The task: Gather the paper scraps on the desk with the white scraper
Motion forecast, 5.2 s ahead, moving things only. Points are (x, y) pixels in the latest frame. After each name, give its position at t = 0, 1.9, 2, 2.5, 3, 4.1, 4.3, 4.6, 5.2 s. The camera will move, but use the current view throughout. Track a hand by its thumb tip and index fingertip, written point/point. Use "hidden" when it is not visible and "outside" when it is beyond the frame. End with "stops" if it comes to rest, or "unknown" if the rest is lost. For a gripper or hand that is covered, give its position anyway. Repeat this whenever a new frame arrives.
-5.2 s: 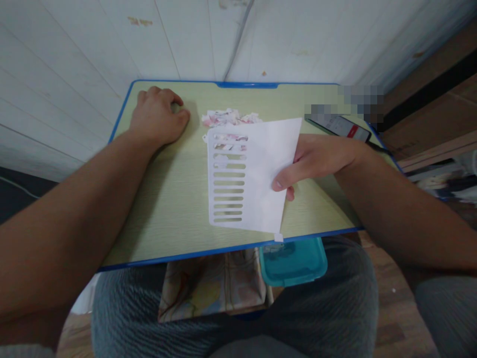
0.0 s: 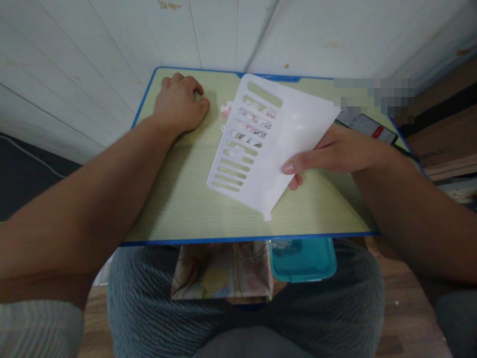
white slotted plastic scraper: (268, 143) (263, 184) (261, 184) (341, 53) (281, 95) (293, 102) (292, 103) (281, 114) (272, 158)
small white paper scrap: hidden hidden hidden (234, 154) (235, 155) (254, 167) (255, 168) (260, 188) (289, 224)
right hand: (280, 177)/(286, 180) (289, 197)/(280, 196) (290, 194)/(278, 192) (319, 86)/(320, 95) (262, 129)/(268, 150) (274, 138)/(290, 152) (278, 145)/(291, 151) (277, 154)/(292, 161) (284, 172)/(290, 154)

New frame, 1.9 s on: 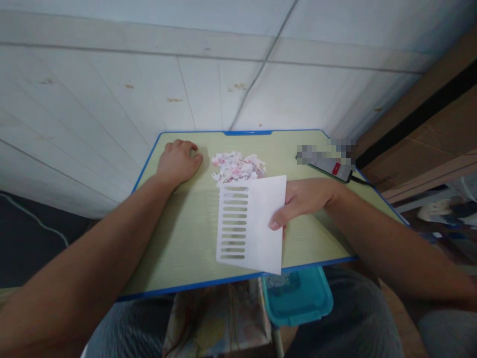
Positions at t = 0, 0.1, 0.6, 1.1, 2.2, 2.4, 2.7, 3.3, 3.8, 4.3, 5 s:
white slotted plastic scraper: (250, 224) (249, 224) (291, 128) (255, 156) (265, 159) (264, 159) (257, 169) (256, 199) (260, 218) (255, 174) (266, 144)
small white paper scrap: hidden hidden (226, 196) (227, 198) (244, 206) (245, 207) (250, 226) (281, 258) (293, 273) hidden hidden
right hand: (271, 234)/(267, 233) (272, 232)/(265, 229) (282, 146)/(285, 150) (245, 179)/(253, 193) (255, 184)/(269, 194) (259, 189)/(270, 193) (258, 198)/(272, 202) (267, 211)/(270, 194) (274, 220)/(278, 200) (266, 203)/(271, 197) (249, 177)/(261, 191)

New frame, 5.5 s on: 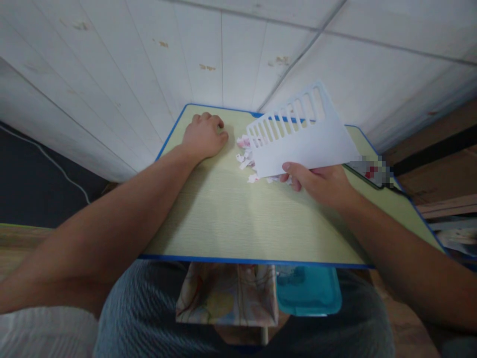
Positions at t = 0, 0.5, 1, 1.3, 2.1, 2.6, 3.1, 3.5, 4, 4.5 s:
white slotted plastic scraper: (300, 136) (298, 149) (286, 195) (287, 206) (282, 202) (286, 203) (292, 183) (343, 181) (371, 171) (333, 117)
small pinkish-white paper scrap: (253, 178) (269, 206) (298, 257) (309, 264) (311, 259) (316, 262) hidden hidden hidden hidden
left hand: (224, 134)/(224, 129) (225, 134)/(225, 129) (226, 132)/(222, 127) (228, 133)/(223, 127) (230, 133)/(223, 126) (229, 132)/(223, 126) (223, 131)/(219, 126) (224, 131)/(220, 124) (214, 144)/(210, 137) (224, 125)/(223, 118)
right hand: (278, 167)/(297, 187) (289, 179)/(301, 185) (302, 220)/(311, 218) (310, 231)/(313, 225) (304, 234)/(308, 224) (312, 233)/(314, 224) (310, 211)/(312, 205) (316, 199)/(307, 213) (338, 186)/(327, 192) (313, 145)/(310, 157)

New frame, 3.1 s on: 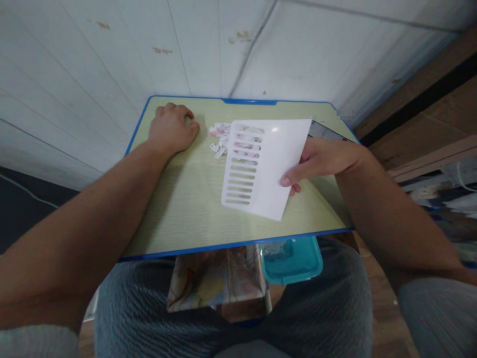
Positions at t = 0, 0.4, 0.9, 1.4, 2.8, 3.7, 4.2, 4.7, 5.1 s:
white slotted plastic scraper: (262, 167) (309, 158) (335, 145) (296, 95) (287, 120) (297, 114) (272, 133) (260, 142) (287, 122)
pile of pink and white paper scraps: (234, 140) (234, 140) (234, 140) (234, 140) (229, 148) stops
left hand: (195, 124)/(191, 119) (194, 123)/(190, 116) (186, 139)/(182, 132) (195, 117)/(193, 110) (197, 117)/(199, 114) stops
right hand: (280, 190)/(284, 185) (287, 179)/(283, 193) (307, 164)/(300, 171) (281, 126)/(281, 139) (269, 150)/(279, 163) (279, 143)/(286, 155) (267, 155)/(269, 167) (259, 166)/(256, 171) (273, 150)/(279, 161)

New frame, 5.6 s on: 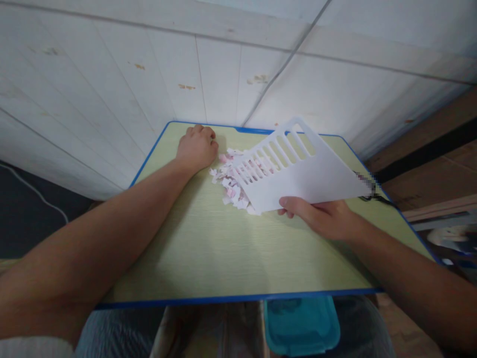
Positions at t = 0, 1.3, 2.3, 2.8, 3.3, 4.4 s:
white slotted plastic scraper: (295, 171) (303, 161) (296, 165) (294, 173) (302, 161) (300, 165)
right hand: (278, 198)/(289, 214) (284, 188)/(292, 200) (271, 200)/(288, 218) (274, 203)/(285, 222) (274, 197)/(284, 219) (276, 195)/(290, 211)

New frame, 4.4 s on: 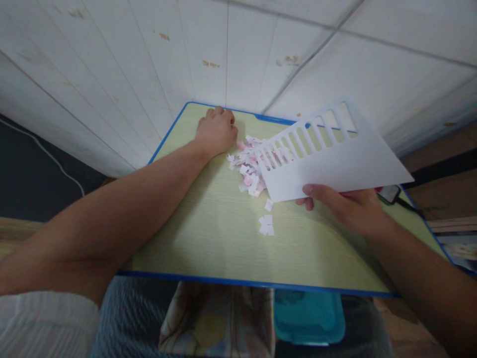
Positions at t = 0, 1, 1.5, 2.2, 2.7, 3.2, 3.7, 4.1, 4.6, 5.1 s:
white slotted plastic scraper: (328, 157) (329, 156) (347, 150) (325, 161) (329, 161) (317, 169) (297, 208) (301, 214) (299, 205) (305, 171)
small clump of white paper scraps: (266, 225) (266, 225) (266, 225) (266, 225) (266, 225) (266, 225) (266, 225) (266, 225) (266, 225) (273, 233)
small square paper scrap: hidden hidden (279, 202) (275, 208) (276, 215) (286, 232) (307, 273) (316, 286) hidden hidden
right hand: (297, 186)/(309, 204) (298, 189)/(311, 207) (310, 182)/(323, 196) (297, 188)/(309, 206) (297, 194)/(311, 210) (298, 208)/(316, 216) (311, 244)/(320, 246) (321, 255)/(326, 252) (313, 243)/(324, 244) (296, 215)/(306, 221)

